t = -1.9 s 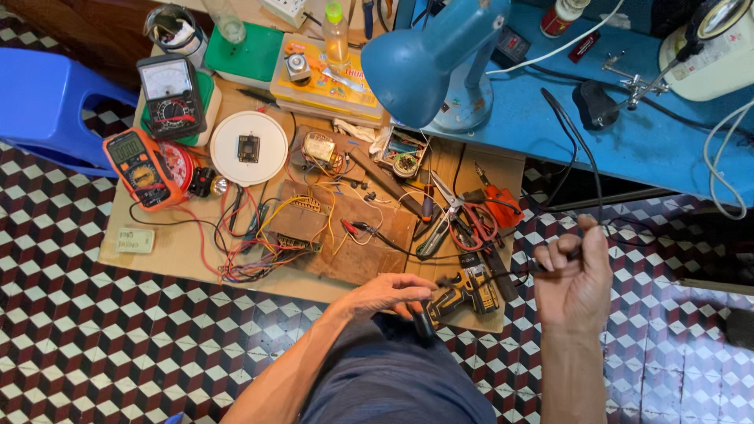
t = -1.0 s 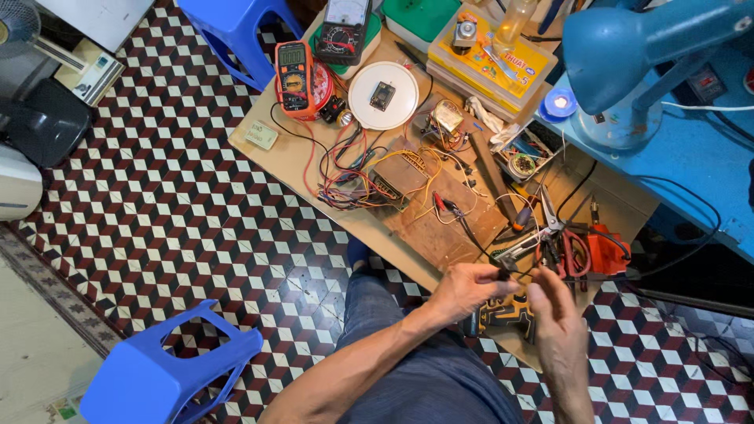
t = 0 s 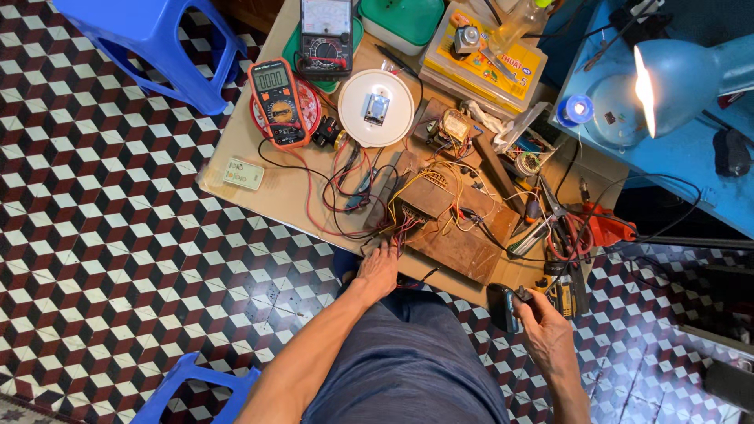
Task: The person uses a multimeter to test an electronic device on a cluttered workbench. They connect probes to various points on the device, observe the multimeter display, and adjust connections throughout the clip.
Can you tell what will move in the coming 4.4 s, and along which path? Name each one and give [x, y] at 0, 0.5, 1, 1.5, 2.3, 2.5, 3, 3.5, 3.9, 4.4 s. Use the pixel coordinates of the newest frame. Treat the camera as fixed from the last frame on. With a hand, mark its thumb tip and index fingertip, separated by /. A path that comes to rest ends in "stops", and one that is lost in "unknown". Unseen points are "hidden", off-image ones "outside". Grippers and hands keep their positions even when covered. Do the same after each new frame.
black power cord with alligator clips: [497, 243] [543, 265] [587, 259] [543, 245] [587, 219] [605, 212] [631, 198] stops
yellow transformer lead wire: [455, 200] [455, 200] [455, 200] [455, 200] [443, 212] [458, 215] [483, 245] [470, 232] [467, 236] [466, 248]
yellow transformer lead wire: [412, 179] [412, 179] [412, 180] [402, 183] [392, 178] [399, 181] [446, 212] [441, 219] [449, 217] [415, 194]
left hand: [390, 269]/[392, 242] [378, 217]/[372, 192] [420, 183]/[415, 188] [424, 158]/[433, 162] [388, 173]/[386, 166] [388, 179]/[385, 169] [469, 233]/[468, 228] [466, 256]/[461, 250] [463, 245]/[459, 237] [430, 212]/[426, 206]
right hand: [518, 301]/[516, 297] [526, 289]/[528, 287] [526, 266]/[518, 270] [506, 273]/[508, 278] [455, 221]/[449, 222] [478, 219]/[472, 221] [526, 209]/[519, 204] [521, 217]/[514, 211] [499, 232]/[491, 230] [507, 226]/[499, 221]

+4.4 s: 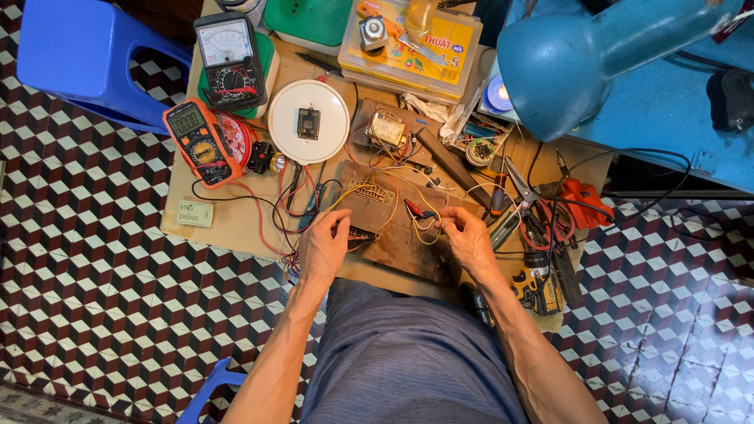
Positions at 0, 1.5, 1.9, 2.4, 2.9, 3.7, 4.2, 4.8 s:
black power cord with alligator clips: [504, 252] [506, 257] [445, 221] [444, 221] [457, 230] [455, 208] [460, 227] [444, 216]
yellow transformer lead wire: [424, 239] [413, 231] [411, 231] [413, 217] [419, 230] [423, 251] [414, 233] [397, 236]
left hand: [346, 219]/[346, 211] [402, 238]/[403, 243] [403, 232]/[406, 239] [406, 215]/[408, 213] [408, 227]/[415, 222] [408, 255]/[411, 249] [410, 245]/[405, 239] [366, 251]/[372, 242]
right hand: [444, 219]/[440, 213] [447, 218]/[448, 216] [452, 243]/[443, 231] [446, 246]/[446, 242] [470, 227]/[469, 221] [456, 221]/[464, 226] [466, 225]/[474, 214] [451, 230]/[458, 226]

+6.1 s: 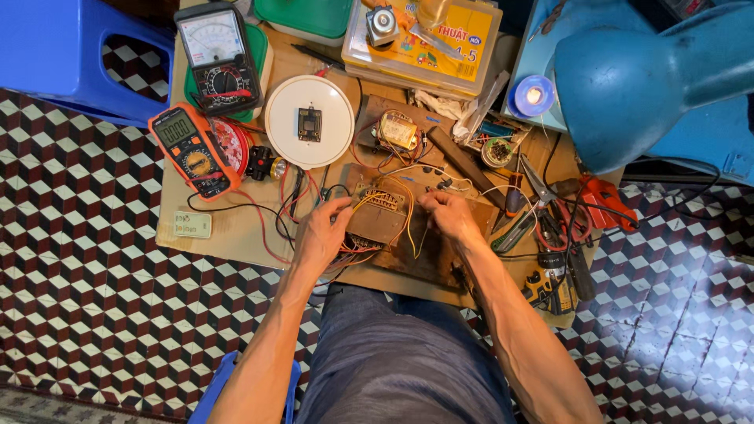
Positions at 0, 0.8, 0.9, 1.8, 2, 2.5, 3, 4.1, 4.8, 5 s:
black power cord with alligator clips: [509, 256] [528, 289] [528, 289] [528, 289] [528, 289] [528, 289] [528, 289] [523, 269] [542, 298] [601, 341]
yellow transformer lead wire: [368, 198] [363, 206] [363, 206] [466, 193] [495, 240] [521, 303] [491, 290] [441, 236] [448, 254] [448, 248]
left hand: [348, 209]/[346, 199] [348, 243]/[346, 231] [396, 252]/[386, 233] [417, 240]/[411, 245] [427, 250]/[419, 231] [478, 287]/[488, 272] [464, 279]/[467, 267] [421, 241]/[421, 236] [461, 269]/[461, 257] [457, 264]/[455, 252]
right hand: [421, 198]/[418, 204] [433, 200]/[431, 195] [434, 198]/[433, 191] [484, 194]/[478, 189] [499, 240]/[491, 232] [514, 278]/[508, 269] [490, 251]/[485, 242] [477, 287]/[489, 277] [592, 272]/[599, 259] [683, 253]/[690, 235]

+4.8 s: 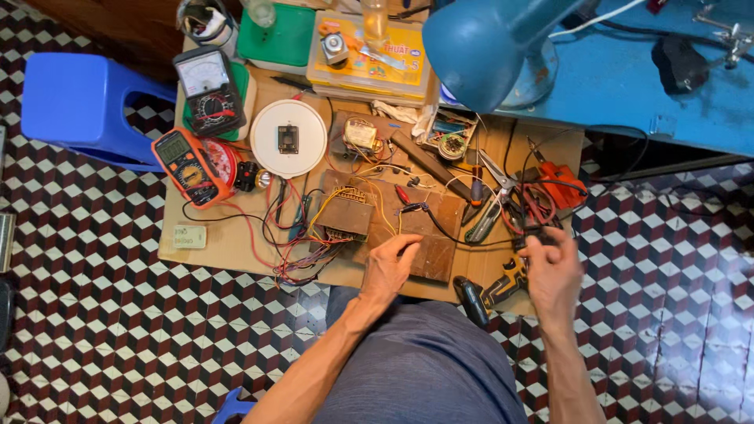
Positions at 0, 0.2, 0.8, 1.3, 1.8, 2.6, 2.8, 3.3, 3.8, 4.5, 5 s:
black power cord with alligator clips: [459, 241] [478, 248] [519, 217] [500, 218] [500, 218] [484, 228] [479, 234] [498, 238] [500, 235] [494, 238] [480, 232]
yellow transformer lead wire: [386, 218] [388, 214] [406, 178] [417, 170] [415, 165] [412, 165] [460, 153] [443, 144] [428, 145] [425, 151] [417, 158]
left hand: [414, 246]/[416, 237] [411, 242]/[411, 233] [426, 196]/[422, 187] [446, 186]/[441, 180] [448, 186]/[444, 181] [447, 185]/[445, 183] [445, 183]/[445, 181] [441, 174]/[440, 170] [432, 173]/[431, 171] [429, 177]/[429, 175] [426, 181]/[427, 178]
right hand: [532, 240]/[541, 231] [587, 200]/[596, 188] outside outside outside outside outside outside outside outside [667, 89]/[652, 108]

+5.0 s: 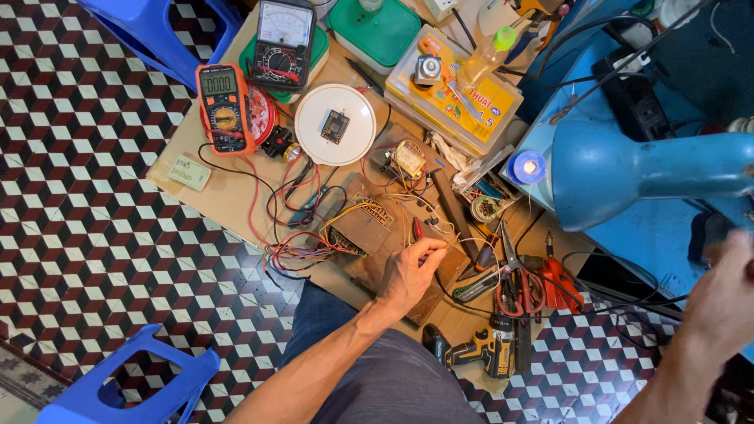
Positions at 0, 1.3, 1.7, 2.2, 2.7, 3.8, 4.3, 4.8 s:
black power cord with alligator clips: [465, 306] [448, 281] stops
yellow transformer lead wire: [449, 245] [458, 259] [455, 262] [460, 262] [462, 266] [467, 274] stops
left hand: [441, 253]/[441, 247] [399, 275]/[373, 230] [397, 272]/[374, 230] [387, 270]/[375, 232] [382, 273]/[377, 233] [381, 268]/[394, 238] [374, 254]/[399, 231] [375, 248]/[397, 233]
right hand: [698, 272]/[675, 280] [469, 261]/[457, 257] [463, 261]/[450, 259] [472, 263]/[460, 259] [475, 265]/[462, 261] [481, 272]/[468, 266] stops

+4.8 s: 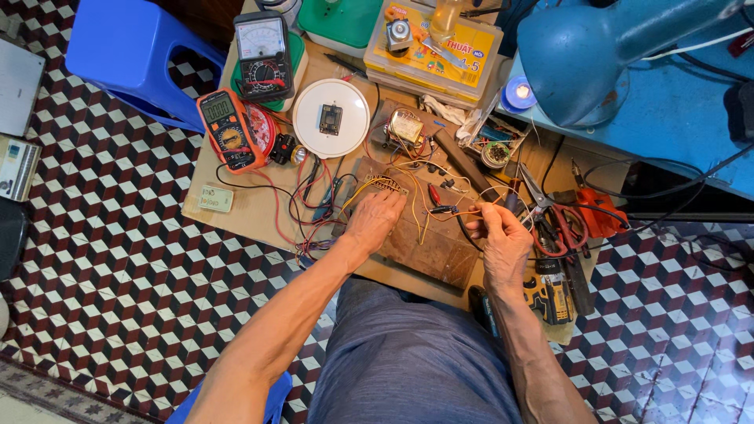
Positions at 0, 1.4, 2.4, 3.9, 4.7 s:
yellow transformer lead wire: [474, 211] [473, 211] [472, 214] [398, 199] [381, 202]
left hand: [385, 218]/[402, 198] [375, 216]/[391, 197] [388, 217]/[402, 201] [397, 217]/[399, 213] [381, 210]/[385, 210]
right hand: [488, 206]/[476, 205] [486, 207]/[473, 206] [483, 211]/[471, 210] [474, 253]/[471, 254] [395, 229]/[394, 231]

